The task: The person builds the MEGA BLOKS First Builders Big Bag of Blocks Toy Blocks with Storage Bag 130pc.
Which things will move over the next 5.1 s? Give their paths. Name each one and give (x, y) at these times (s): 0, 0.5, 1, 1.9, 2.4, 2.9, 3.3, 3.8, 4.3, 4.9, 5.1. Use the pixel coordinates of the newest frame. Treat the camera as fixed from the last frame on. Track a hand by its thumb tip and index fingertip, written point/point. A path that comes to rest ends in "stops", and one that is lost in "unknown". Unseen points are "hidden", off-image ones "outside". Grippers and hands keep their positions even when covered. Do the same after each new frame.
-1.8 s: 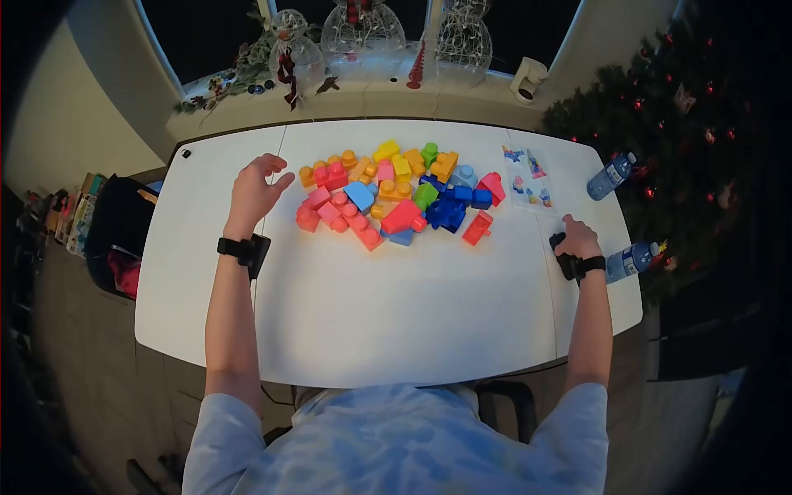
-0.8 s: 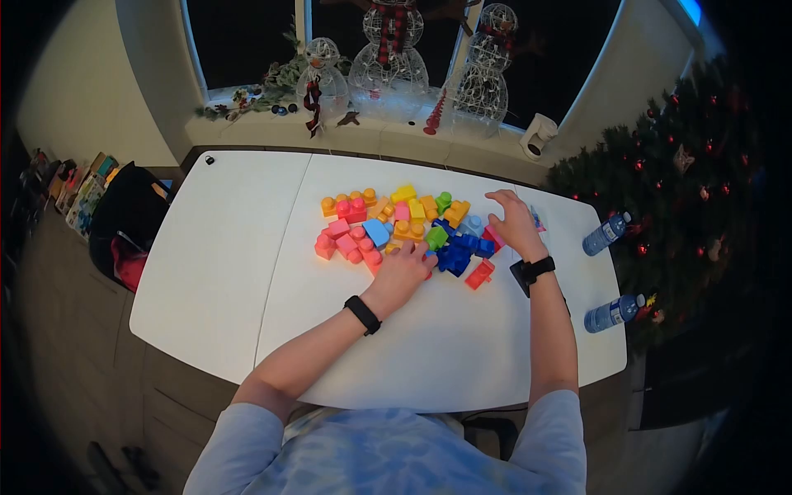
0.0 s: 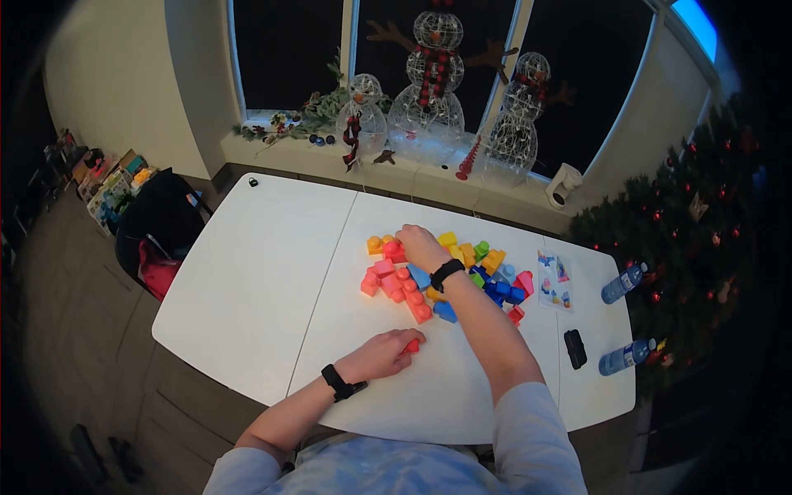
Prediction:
red two-stud block: (395, 251) (457, 352) (443, 354) (435, 357) stops
red sloped block: (525, 282) (525, 282) (525, 282) (525, 282) (524, 281) (519, 273) (526, 266) (461, 357) stops
left hand: (406, 354)/(420, 337) (412, 357)/(420, 332) (416, 360)/(424, 339) (423, 363)/(420, 343) (419, 366)/(420, 344) (420, 364)/(422, 346) (417, 365)/(417, 348) (415, 367)/(416, 349) (413, 366)/(417, 347) (401, 329)/(409, 299) (408, 305)/(430, 293)
right hand: (404, 240)/(401, 241) (452, 349)/(460, 323) (447, 354)/(450, 332) (532, 277)/(539, 264) (516, 282)/(526, 269) (514, 284)/(521, 266) (523, 277)/(531, 266) (467, 366)/(473, 345) (456, 369)/(465, 348) (466, 377)/(472, 338) (470, 377)/(475, 340)

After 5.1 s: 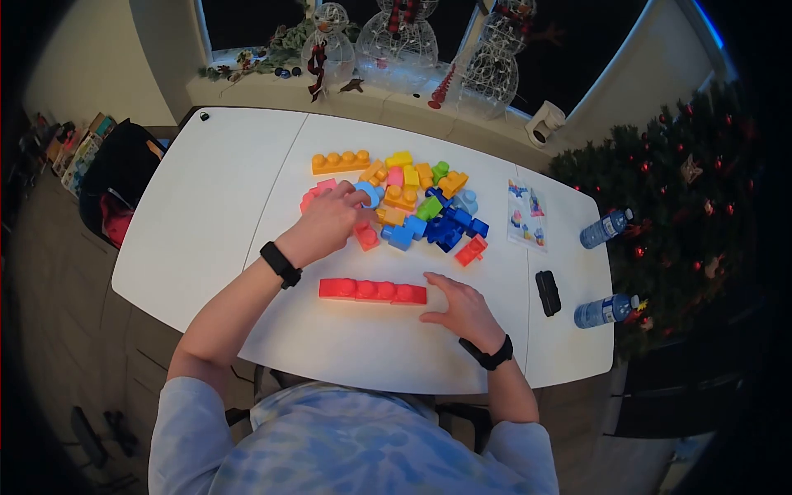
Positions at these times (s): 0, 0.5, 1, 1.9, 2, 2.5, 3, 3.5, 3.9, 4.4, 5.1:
long pink four-stud block: (361, 228) (374, 203) (385, 287) (381, 295) (377, 296) stops
long orange four-stud block: (340, 162) (340, 162) (340, 162) (340, 162) (340, 162) (339, 162) (366, 252) (378, 281) stops
pink single-stud block: (308, 203) (308, 203) (308, 203) (308, 203) (308, 203) (308, 203) (308, 203) (308, 203) (308, 203) (308, 203) (345, 259)
left hand: (349, 229)/(372, 215) (371, 217)/(382, 195) (387, 297)/(398, 275) (394, 295)/(398, 264) (378, 224)/(377, 195) (318, 167)/(321, 154) (334, 252)/(346, 235) (348, 300)/(360, 265) (339, 304)/(353, 261) (322, 259)/(323, 221) (341, 268)/(356, 244)
right hand: (423, 316)/(428, 273) (428, 315)/(432, 277) (415, 311)/(422, 280) (399, 307)/(408, 287) (400, 310)/(408, 290) (400, 312)/(411, 292) (400, 313)/(409, 283) (398, 311)/(401, 271) stops

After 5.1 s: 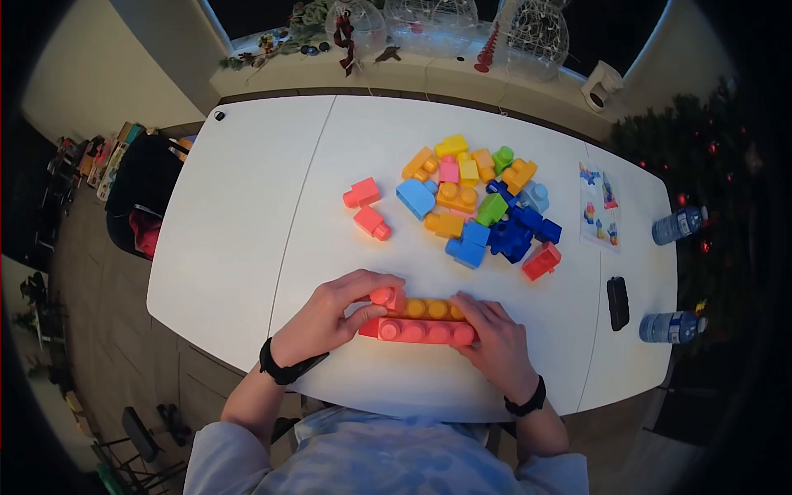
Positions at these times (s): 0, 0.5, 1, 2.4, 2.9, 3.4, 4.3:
pink single-stud block: (386, 298) (393, 309) (392, 309) (395, 311) stops
pink single-stud block: (372, 223) (372, 223) (372, 223) (424, 299) (418, 313) (416, 313) (424, 318)
pink single-stud block: (361, 193) (361, 193) (361, 193) (361, 193) (361, 193) (361, 193) (432, 266)
left hand: (382, 307)/(400, 278) (398, 342)/(401, 288) (398, 338)/(400, 293) (416, 312)/(437, 279) (412, 343)/(431, 295) (413, 343)/(428, 293) (430, 280)/(446, 246)

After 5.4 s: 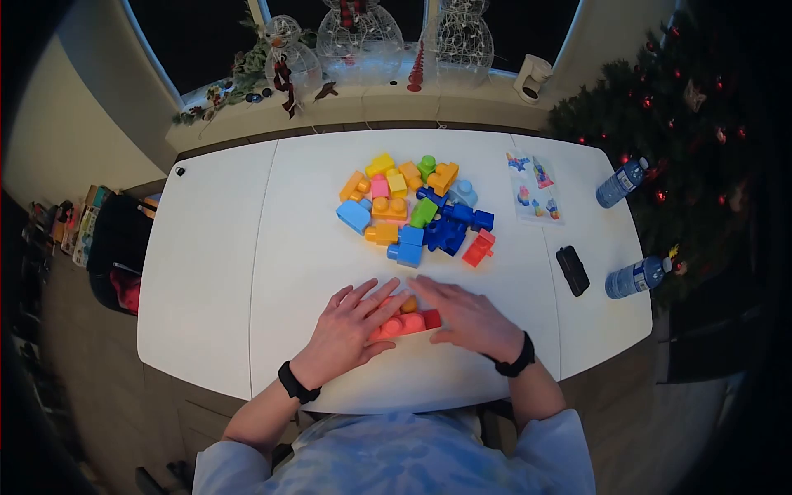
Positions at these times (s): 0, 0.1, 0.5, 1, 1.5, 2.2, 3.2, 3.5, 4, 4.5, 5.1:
red sloped block: (432, 319) (432, 319) (431, 320) (430, 320) (431, 320) (430, 322) hidden hidden (426, 320) (398, 306) (395, 310)
long pink four-stud block: (396, 325) (396, 325) (379, 330) (377, 329) (376, 332) (375, 333) (346, 340) (348, 337) (378, 332) (347, 319) (343, 321)
pink single-stud block: hidden hidden (347, 314) (344, 314) (345, 315) (343, 317) (342, 316) (342, 314) (341, 315) (312, 307) (309, 308)
pink single-stud block: (386, 304) (388, 307) (388, 307) (388, 306) (387, 306) (387, 305) (383, 307) (384, 306) (387, 304) (355, 295) (352, 295)
pink single-stud block: (380, 187) (380, 187) (384, 196) (392, 212) (408, 302) (406, 303) hidden hidden (404, 303) (372, 290) hidden
orange two-stud block: (389, 208) (389, 208) (389, 208) (389, 208) (389, 208) (391, 210) (367, 317) (370, 316) (372, 314) (343, 308) (342, 307)
orange two-stud block: (355, 187) (355, 187) (355, 187) (355, 187) (355, 187) (355, 187) (355, 187) (355, 187) (355, 187) (351, 189) (369, 276)
left hand: (391, 344)/(405, 288) (389, 347)/(386, 272) (368, 341)/(363, 293) (367, 342)/(361, 297) (369, 341)/(361, 298) (367, 341)/(361, 301) (373, 340)/(355, 279) (371, 340)/(356, 278) (366, 340)/(357, 295) (339, 333)/(328, 290) (341, 333)/(326, 284)
right hand: (432, 324)/(417, 280) (446, 276)/(434, 227) (370, 182)/(375, 170) (394, 232)/(394, 199) (416, 294)/(406, 285) (401, 213)/(391, 196) (369, 341)/(369, 299) (370, 336)/(353, 297) (373, 294)/(364, 264) (343, 192)/(350, 173) (371, 302)/(350, 248)

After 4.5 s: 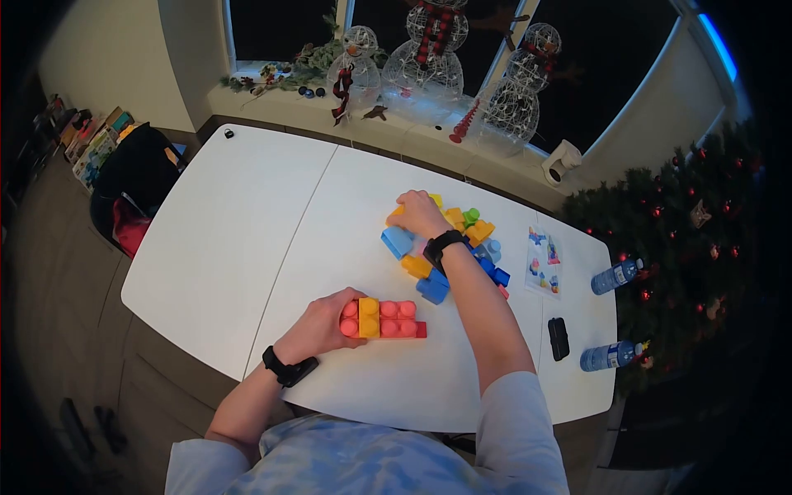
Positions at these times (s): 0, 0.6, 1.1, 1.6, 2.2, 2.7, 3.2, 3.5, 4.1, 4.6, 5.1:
long pink four-stud block: (384, 328) (384, 328) (352, 326) (352, 326) (381, 334) (350, 326) (381, 337) stops
orange two-stud block: (396, 215) (409, 296) (390, 317) stops
orange single-stud block: (416, 265) (416, 265) (416, 265) (416, 265) (416, 255) (350, 307) stops
orange single-stud block: (454, 219) (454, 219) (454, 219) (454, 219) (454, 219) (454, 219) (454, 219) (454, 219) (438, 226) (426, 295) (414, 308)
left hand: (363, 340)/(365, 298) (367, 340)/(367, 292) (368, 338)/(367, 293) (368, 338)/(368, 296) (357, 339)/(353, 282) (362, 335)/(352, 280) (360, 337)/(353, 282) (357, 337)/(352, 283) (358, 336)/(354, 283) (359, 337)/(355, 290) (357, 336)/(355, 292)
right hand: (391, 216)/(400, 201) (407, 319)/(403, 268) (389, 332)/(381, 288) (392, 332)/(385, 281) (413, 266)/(411, 243) (351, 312)/(342, 295) (378, 276)/(375, 242) (456, 212)/(459, 184) (444, 238)/(438, 213) (428, 300)/(424, 270) (414, 313)/(408, 290)

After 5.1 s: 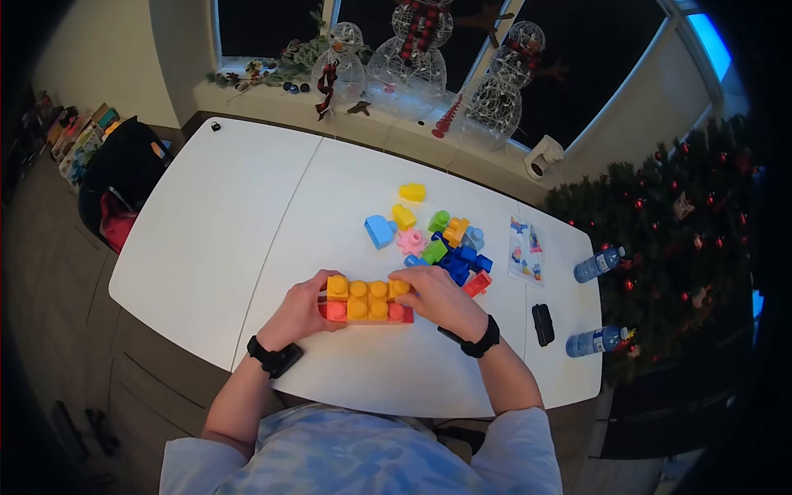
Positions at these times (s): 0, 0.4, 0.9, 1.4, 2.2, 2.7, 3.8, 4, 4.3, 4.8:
long pink four-stud block: (368, 321) (367, 322) (367, 321) (363, 321) (356, 321) (367, 321) (342, 310) (340, 310) (368, 320) (368, 321)
orange two-stud block: (455, 231) (455, 231) (455, 228) (365, 280) (359, 295) (374, 296) (360, 293) (360, 293) (366, 293) (372, 299)
yellow single-stud block: (403, 217) (403, 217) (403, 217) (403, 217) (403, 217) (403, 217) (340, 282) stops
right hand: (399, 296)/(392, 274) (406, 293)/(399, 268) (447, 240)/(452, 209) (355, 280)/(371, 261) (366, 291)/(357, 276) (383, 253)/(377, 239) (342, 294)/(333, 266) (341, 291)/(335, 266) (357, 290)/(347, 257) (450, 236)/(448, 225)

